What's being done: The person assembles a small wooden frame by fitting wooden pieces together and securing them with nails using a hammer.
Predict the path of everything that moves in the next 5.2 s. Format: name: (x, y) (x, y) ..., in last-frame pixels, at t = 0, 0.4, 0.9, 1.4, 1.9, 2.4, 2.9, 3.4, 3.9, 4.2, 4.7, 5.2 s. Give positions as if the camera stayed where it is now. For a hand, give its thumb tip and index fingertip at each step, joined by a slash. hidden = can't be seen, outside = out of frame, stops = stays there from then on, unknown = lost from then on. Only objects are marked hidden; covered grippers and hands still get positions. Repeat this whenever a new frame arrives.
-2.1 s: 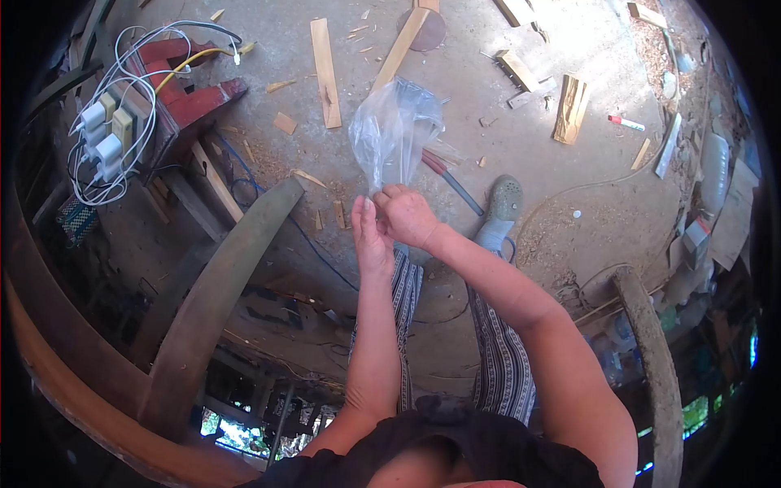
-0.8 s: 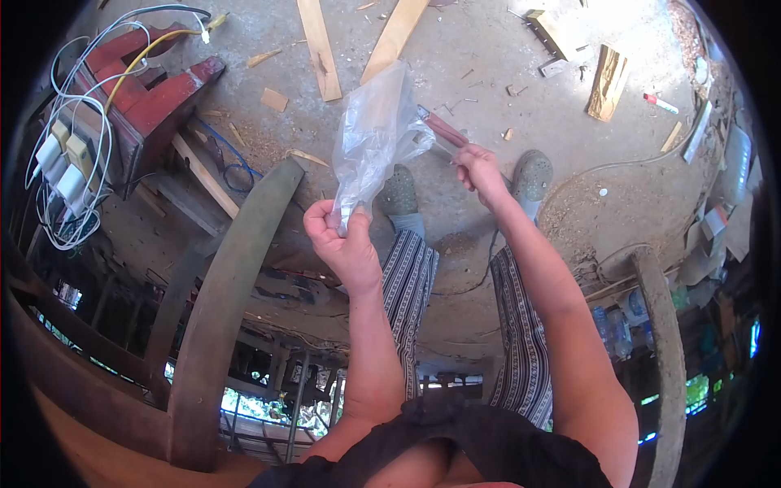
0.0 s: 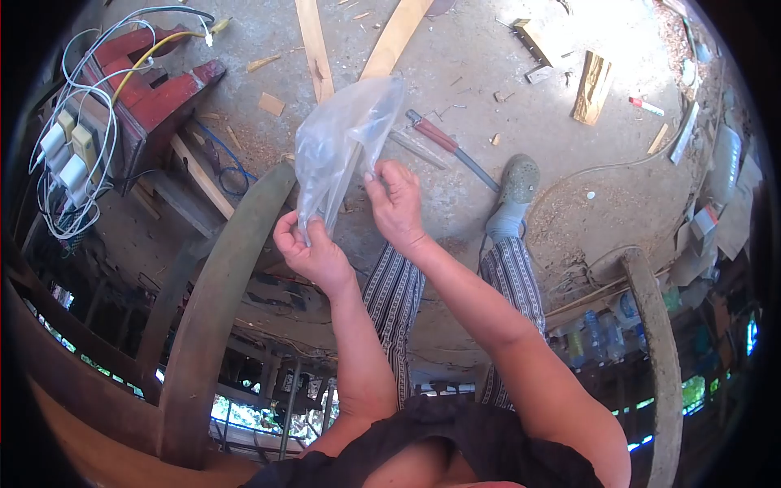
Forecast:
clear plastic bag of nails: (342, 146) (323, 170) (309, 194) (327, 186) (330, 182) (330, 184) (327, 189) (306, 201) (301, 201) (296, 198) stops
red-handled hand saw: (454, 149) (454, 149) (454, 149) (454, 149) (454, 149) (454, 149) (454, 149) (454, 149) (426, 131) (461, 128) (469, 121) (469, 121)
left hand: (314, 216)/(298, 213) (282, 228)/(284, 217) (265, 245)/(264, 228) (280, 235)/(283, 221) (288, 233)/(298, 221) (290, 234)/(299, 221) (298, 234)/(306, 222) (261, 249)/(269, 237) (263, 249)/(269, 236) (268, 247)/(269, 236) (272, 245)/(273, 232) (277, 243)/(280, 231)
right hand: (375, 176)/(379, 174) (388, 190)/(388, 183) (461, 121)/(463, 90) (443, 119)/(450, 93) (430, 117)/(439, 103) (436, 115)/(437, 102) (382, 171)/(385, 163) (421, 137)/(422, 127) (442, 141)/(444, 129) (455, 107)/(457, 94) (419, 126)/(414, 116) (413, 128)/(411, 118)

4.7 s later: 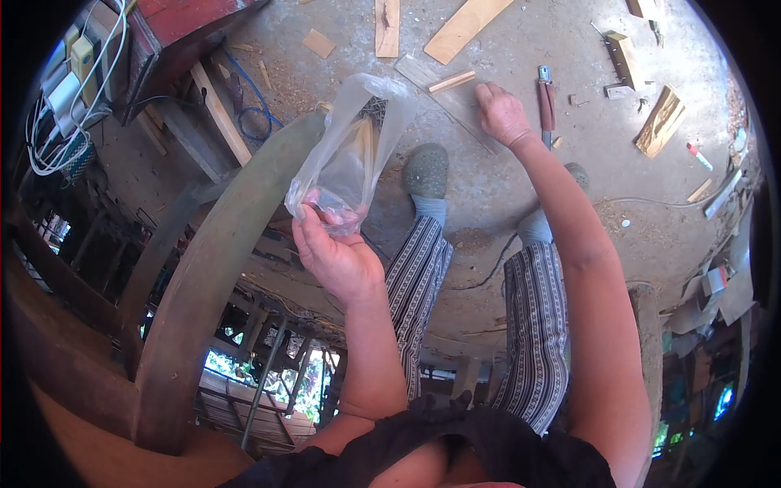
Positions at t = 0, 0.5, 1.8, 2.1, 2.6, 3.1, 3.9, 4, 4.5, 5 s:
clear plastic bag of nails: (349, 152) (348, 150) (363, 148) (360, 148) (366, 147) (375, 140) (377, 135) stops
left hand: (302, 212)/(303, 193) (308, 210)/(313, 193) (316, 208)/(322, 192) (318, 207)/(322, 190) (326, 204)/(334, 187) (328, 199)/(337, 184) (336, 196)/(339, 179) (333, 195)/(343, 178) (337, 198)/(350, 183) (333, 191)/(344, 178)
right hand: (488, 106)/(485, 94) (481, 107)/(481, 95) (445, 138)/(442, 129) (462, 140)/(456, 127) (448, 113)/(450, 105) (506, 100)/(509, 94) (498, 113)/(496, 98) (417, 152)/(411, 135) (593, 28)/(596, 21) (578, 38)/(579, 30)

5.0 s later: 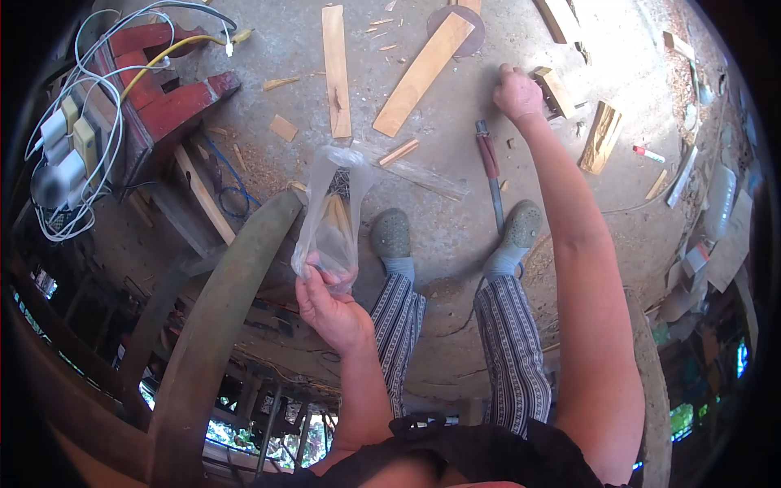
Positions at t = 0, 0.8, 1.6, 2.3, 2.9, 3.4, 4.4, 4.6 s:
clear plastic bag of nails: (332, 217) (334, 221) (388, 285) (434, 286) (447, 283) (472, 347) hidden hidden
red-handled hand saw: (491, 171) (491, 171) (491, 171) (483, 145) (509, 180) (596, 347) (662, 409) (656, 422)
small wooden block: (554, 93) (549, 87) (576, 333) (466, 153) (499, 152) (644, 321) hidden hidden
left hand: (305, 268)/(313, 256) (308, 277)/(308, 260) (349, 370)/(367, 363) (420, 336)/(428, 338) (438, 334)/(444, 334) (474, 415)/(477, 419) unknown
right hand: (506, 86)/(506, 78) (540, 102)/(562, 82) (577, 344)/(583, 336) (475, 166)/(479, 148) (499, 178)/(510, 164) (633, 334)/(636, 329) (698, 434)/(698, 420) (689, 451)/(690, 435)

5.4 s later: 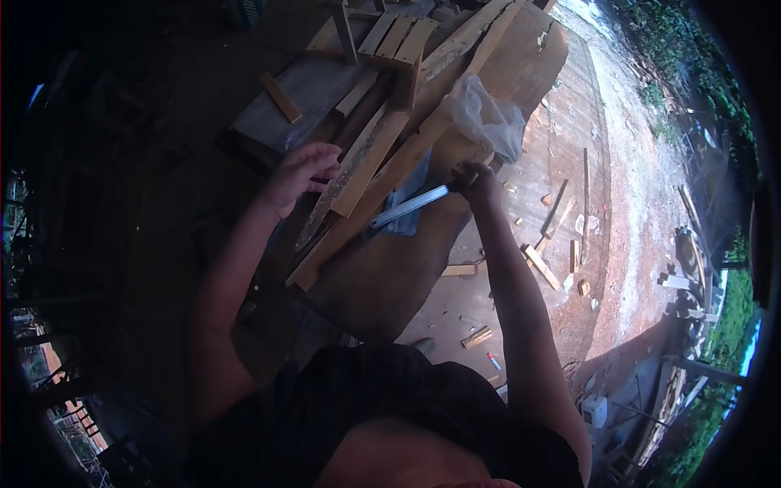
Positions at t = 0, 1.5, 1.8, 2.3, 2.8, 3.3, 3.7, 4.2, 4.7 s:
small wooden block: (476, 159) (451, 147) stops
claw hammer: hidden (301, 192) (293, 206) (296, 208) (298, 208) (258, 178) (275, 176) (284, 184) (280, 187)
left hand: (330, 155)/(338, 152) (299, 209)/(297, 187) (299, 211)/(299, 187) (300, 210)/(303, 184) (294, 212)/(301, 187) (224, 190)/(249, 188) (256, 64)/(262, 51) (266, 73)/(264, 78) (266, 70)/(269, 74)
right hand: (453, 184)/(468, 166) (419, 417)/(424, 416) (365, 425)/(373, 423) (337, 428)/(344, 426) (334, 407)/(340, 406) (249, 225)/(270, 216) (255, 218)/(278, 201) (266, 217)/(288, 204) (265, 208)/(292, 194)

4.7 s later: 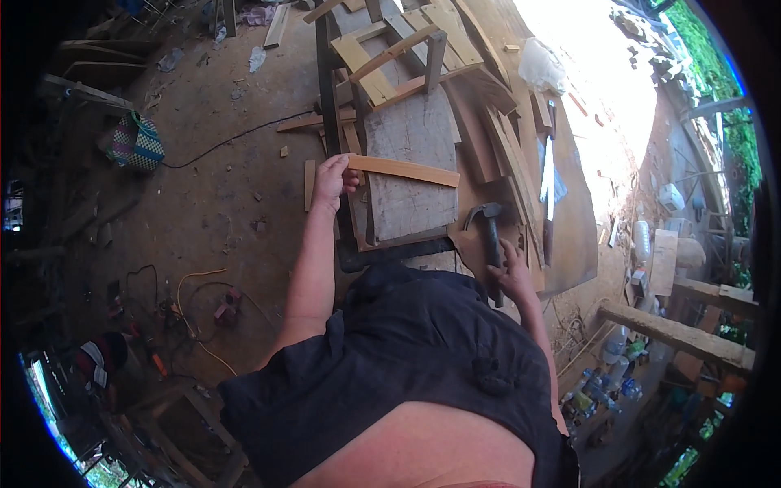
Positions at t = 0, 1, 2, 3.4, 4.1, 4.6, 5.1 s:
long rough-edged wooden plank: (512, 165) (512, 165) (512, 165) (512, 165) (523, 166) (529, 165) (540, 167)
left hand: (347, 157)/(354, 159) (359, 152)/(358, 154) (379, 171)/(394, 137) (493, 250)/(501, 190) (437, 207)/(425, 149) unknown
right hand: (492, 269)/(502, 240) (603, 434)/(594, 417) (490, 273)/(506, 245) (508, 270)/(514, 251) (535, 233)/(544, 216) (544, 229)/(553, 211) (549, 222)/(555, 211)

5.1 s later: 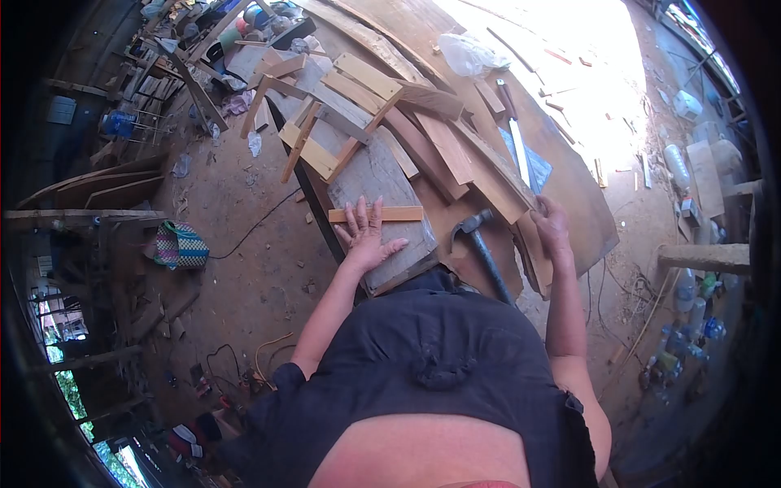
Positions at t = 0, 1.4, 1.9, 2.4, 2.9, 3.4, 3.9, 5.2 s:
wide thin wooden board: (447, 146) (470, 175) (463, 181) (465, 187) (456, 192) (427, 226) (419, 223) (383, 224)
long rough-edged wooden plank: (494, 165) (475, 144) stops
left hand: (407, 245)/(378, 200) (404, 245)/(376, 200) (404, 244)/(373, 199) (346, 221)/(316, 196) (340, 221)/(319, 205) (344, 208)/(366, 204) (344, 217)/(369, 216) (330, 224)/(330, 215)
right hand: (533, 213)/(537, 197) (521, 155)/(518, 159) (521, 191)/(519, 194) (508, 205)/(516, 197) (506, 222)/(509, 214) (500, 256)/(501, 250) (481, 249)/(484, 227) (431, 241)/(433, 213)

